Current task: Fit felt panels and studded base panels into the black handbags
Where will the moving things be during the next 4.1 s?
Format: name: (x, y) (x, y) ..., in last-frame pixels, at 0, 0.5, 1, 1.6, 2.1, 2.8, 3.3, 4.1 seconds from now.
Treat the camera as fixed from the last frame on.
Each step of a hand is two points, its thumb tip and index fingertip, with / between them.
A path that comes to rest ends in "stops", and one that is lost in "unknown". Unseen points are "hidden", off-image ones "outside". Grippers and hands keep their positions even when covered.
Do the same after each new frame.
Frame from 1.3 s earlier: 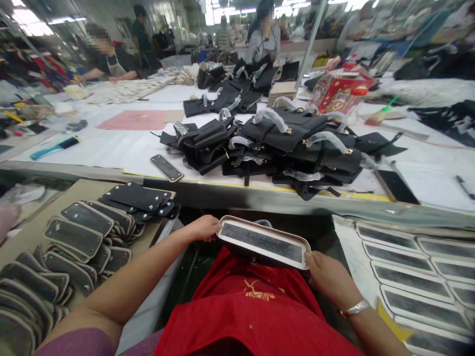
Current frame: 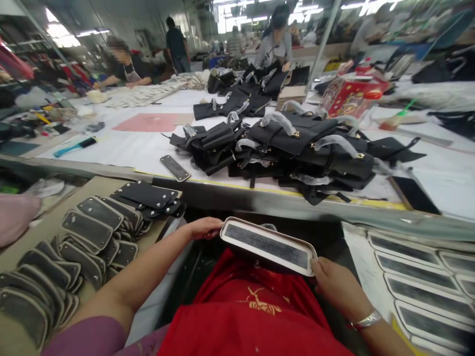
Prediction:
left hand: (225, 224)/(219, 232) (230, 224)/(220, 229) (234, 228)/(222, 230) (231, 227)/(222, 229) (232, 226)/(223, 228) (231, 225)/(223, 227) (232, 223)/(222, 225) (271, 237)/(277, 239)
right hand: (311, 264)/(314, 278) (310, 259)/(313, 275) (316, 261)/(318, 277) (316, 256)/(316, 268) (306, 253)/(313, 263) (297, 253)/(314, 270) (299, 249)/(313, 266) (299, 246)/(294, 246)

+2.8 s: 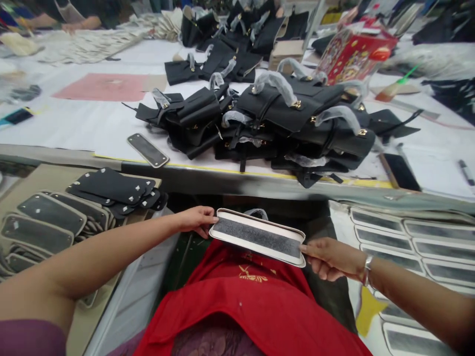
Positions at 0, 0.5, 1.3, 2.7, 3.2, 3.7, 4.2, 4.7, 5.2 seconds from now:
left hand: (221, 219)/(211, 220) (221, 216)/(210, 218) (266, 229)/(272, 229) (235, 224)/(245, 225) (223, 220)/(232, 221) (227, 224)/(233, 223) (260, 258)/(262, 256) (262, 251)/(258, 251) (259, 249)/(257, 249)
right hand: (294, 244)/(310, 258) (296, 239)/(309, 254) (295, 237)/(290, 236) (255, 225)/(261, 222) (230, 221)/(237, 216) (271, 229)/(278, 228) (293, 274)/(291, 270) (292, 263)/(297, 260) (285, 257)/(278, 269)

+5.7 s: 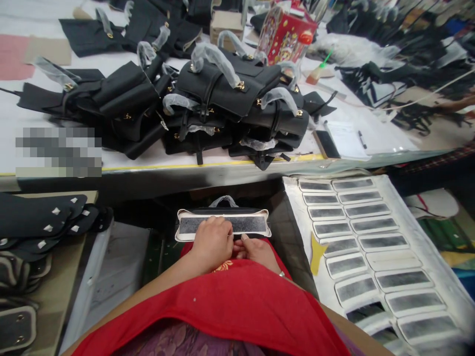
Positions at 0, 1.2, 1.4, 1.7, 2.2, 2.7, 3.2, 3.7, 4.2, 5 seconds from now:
black handbag with felt base panel: (223, 225) (216, 225) (216, 224) (215, 222) (218, 226) (226, 234) (217, 235) (226, 236) (229, 232) (229, 231)
yellow plastic scraper tool: (318, 253) (318, 253) (318, 253) (318, 253) (318, 253) (318, 253) (321, 247) (325, 242) (270, 229) (268, 224)
left hand: (230, 235)/(228, 237) (199, 232)/(199, 233) (191, 232)/(190, 230) (179, 229)/(178, 230) (181, 232)/(182, 235) (224, 247)/(223, 218) (244, 248)/(239, 215) (254, 249)/(246, 215) (275, 207)/(267, 221) (269, 205)/(261, 215)
right hand: (242, 235)/(237, 245) (204, 234)/(192, 249) (201, 231)/(192, 245) (190, 228)/(187, 244) (193, 230)/(184, 247) (267, 250)/(261, 264) unknown

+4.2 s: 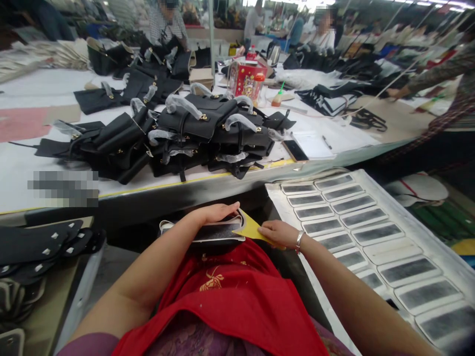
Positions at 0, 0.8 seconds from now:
right hand: (258, 229)/(265, 237) (241, 208)/(249, 216)

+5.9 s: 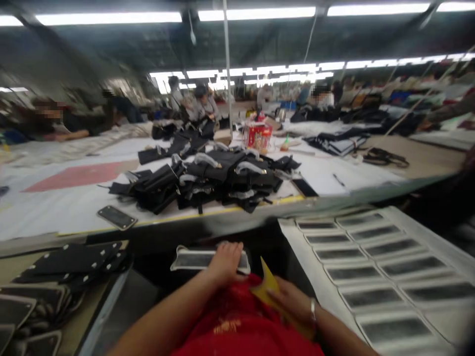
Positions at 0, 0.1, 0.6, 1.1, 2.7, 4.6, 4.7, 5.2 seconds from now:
yellow plastic scraper tool: (272, 290) (274, 293) (258, 282) (253, 278) (262, 242) (264, 236) (264, 235) (246, 229)
left hand: (246, 282)/(241, 249) (246, 280)/(242, 248) (241, 277)/(242, 248) (232, 274)/(243, 244) (240, 281)/(239, 249) (239, 284)/(240, 253) stops
right hand: (264, 290)/(265, 292) (265, 293)/(268, 295) (252, 277)/(251, 282) (247, 272)/(247, 284) (251, 240)/(255, 239) (251, 235)/(253, 232) (253, 236)/(255, 233) (237, 231)/(242, 234)

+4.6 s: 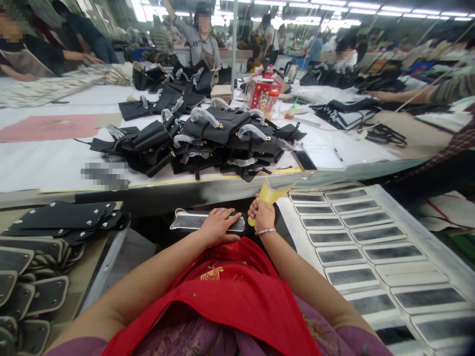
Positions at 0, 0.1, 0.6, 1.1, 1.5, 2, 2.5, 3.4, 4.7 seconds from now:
yellow plastic scraper tool: (266, 199) (267, 199) (249, 192) (209, 208) (190, 202) (188, 200) (191, 200) (195, 204) (201, 213)
left hand: (239, 238)/(241, 214) (239, 238)/(241, 214) (239, 240)/(240, 215) (162, 207)/(180, 206) (161, 208)/(182, 207) (163, 209)/(182, 209) (169, 214)/(182, 217) (173, 213)/(184, 217) (177, 203)/(186, 206)
right hand: (254, 197)/(256, 195) (256, 199)/(257, 196) (240, 193)/(244, 196) (209, 206)/(208, 205) (178, 199)/(188, 199) (172, 205)/(182, 202) (174, 209)/(183, 205) (177, 210)/(187, 207) (185, 207)/(195, 209)

